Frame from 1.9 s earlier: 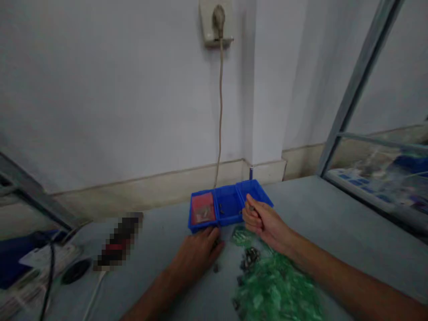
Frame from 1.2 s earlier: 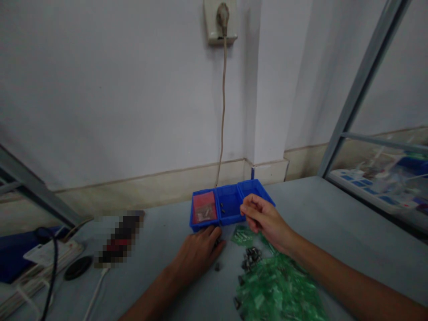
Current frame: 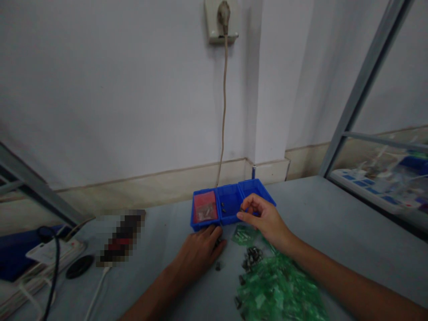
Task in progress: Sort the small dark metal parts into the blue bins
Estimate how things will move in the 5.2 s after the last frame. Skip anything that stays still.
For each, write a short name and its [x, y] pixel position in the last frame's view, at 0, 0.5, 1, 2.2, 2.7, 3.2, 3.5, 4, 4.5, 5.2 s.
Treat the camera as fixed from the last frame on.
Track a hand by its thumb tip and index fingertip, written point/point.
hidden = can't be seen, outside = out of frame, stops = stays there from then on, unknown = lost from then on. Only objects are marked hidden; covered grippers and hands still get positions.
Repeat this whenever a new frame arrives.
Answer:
small dark metal part: [244, 210] [246, 205] [251, 205] [244, 204] [241, 208] [245, 204] [245, 203] [241, 212] [239, 210] [245, 206]
right hand: [237, 215]/[243, 211] [246, 200]/[244, 211] [252, 195]/[251, 215] [243, 203]/[244, 206] [240, 210]/[243, 205] [247, 200]/[243, 203] [247, 199]/[244, 201] [238, 214]/[240, 207] [238, 213]/[240, 211] [244, 202]/[242, 212]

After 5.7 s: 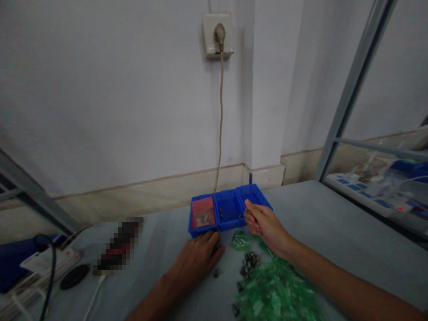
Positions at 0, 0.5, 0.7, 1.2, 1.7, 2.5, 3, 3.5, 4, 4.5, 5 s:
small dark metal part: [247, 210] [249, 210] [248, 210] [244, 209] [239, 220] [240, 215] [245, 210] stops
right hand: [247, 200]/[253, 221] [248, 200]/[256, 220] [247, 200]/[253, 220] [242, 208]/[243, 211] [237, 221]/[240, 221] [237, 216]/[239, 220] [243, 206]/[244, 220] [246, 203]/[249, 222] [246, 204]/[253, 227] [244, 204]/[248, 222] [244, 205]/[246, 218]

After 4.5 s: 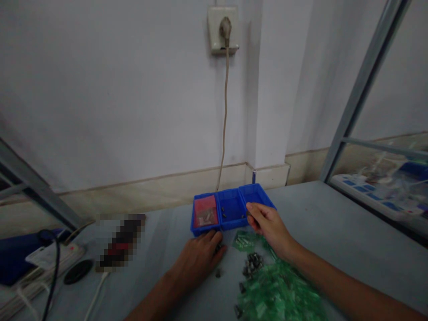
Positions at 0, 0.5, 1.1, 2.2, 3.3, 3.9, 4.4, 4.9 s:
small dark metal part: [249, 210] [247, 210] [244, 214] [246, 209] [251, 209] [246, 210] [242, 217] [239, 223]
right hand: [248, 204]/[251, 221] [247, 204]/[249, 218] [241, 212]/[245, 217] [244, 209]/[247, 218] [249, 201]/[255, 221] [247, 205]/[248, 215] [238, 219]/[244, 217] [237, 225]/[242, 227]

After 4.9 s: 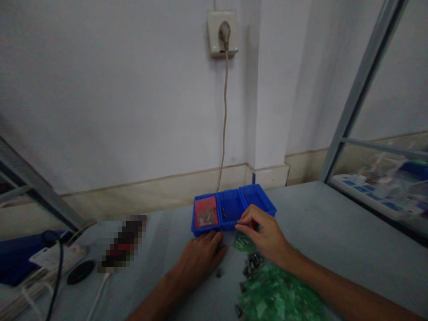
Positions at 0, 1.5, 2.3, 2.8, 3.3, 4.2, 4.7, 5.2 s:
small dark metal part: [239, 224] [251, 211] [244, 212] [238, 224] [241, 218] [238, 227] hidden hidden
right hand: [237, 226]/[242, 228] [248, 206]/[256, 222] [246, 212]/[248, 215] [238, 230]/[244, 223] [238, 222]/[243, 219] [238, 232]/[238, 232] [237, 251]/[238, 250] [235, 276]/[239, 267]

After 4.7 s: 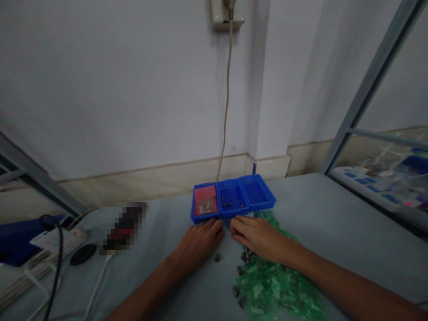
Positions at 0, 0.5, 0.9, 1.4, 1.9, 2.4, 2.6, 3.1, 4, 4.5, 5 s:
small dark metal part: hidden hidden hidden hidden hidden [234, 225] [236, 219] [240, 204] [243, 202] [244, 200] [248, 199]
right hand: [235, 238]/[236, 238] [232, 261]/[236, 253] [238, 267]/[239, 253] [233, 250]/[236, 247] [229, 241]/[236, 238] [233, 227]/[233, 229] [237, 220]/[237, 223] [243, 205]/[243, 205] [242, 203]/[243, 205] [245, 198]/[243, 203] [250, 194]/[246, 199]

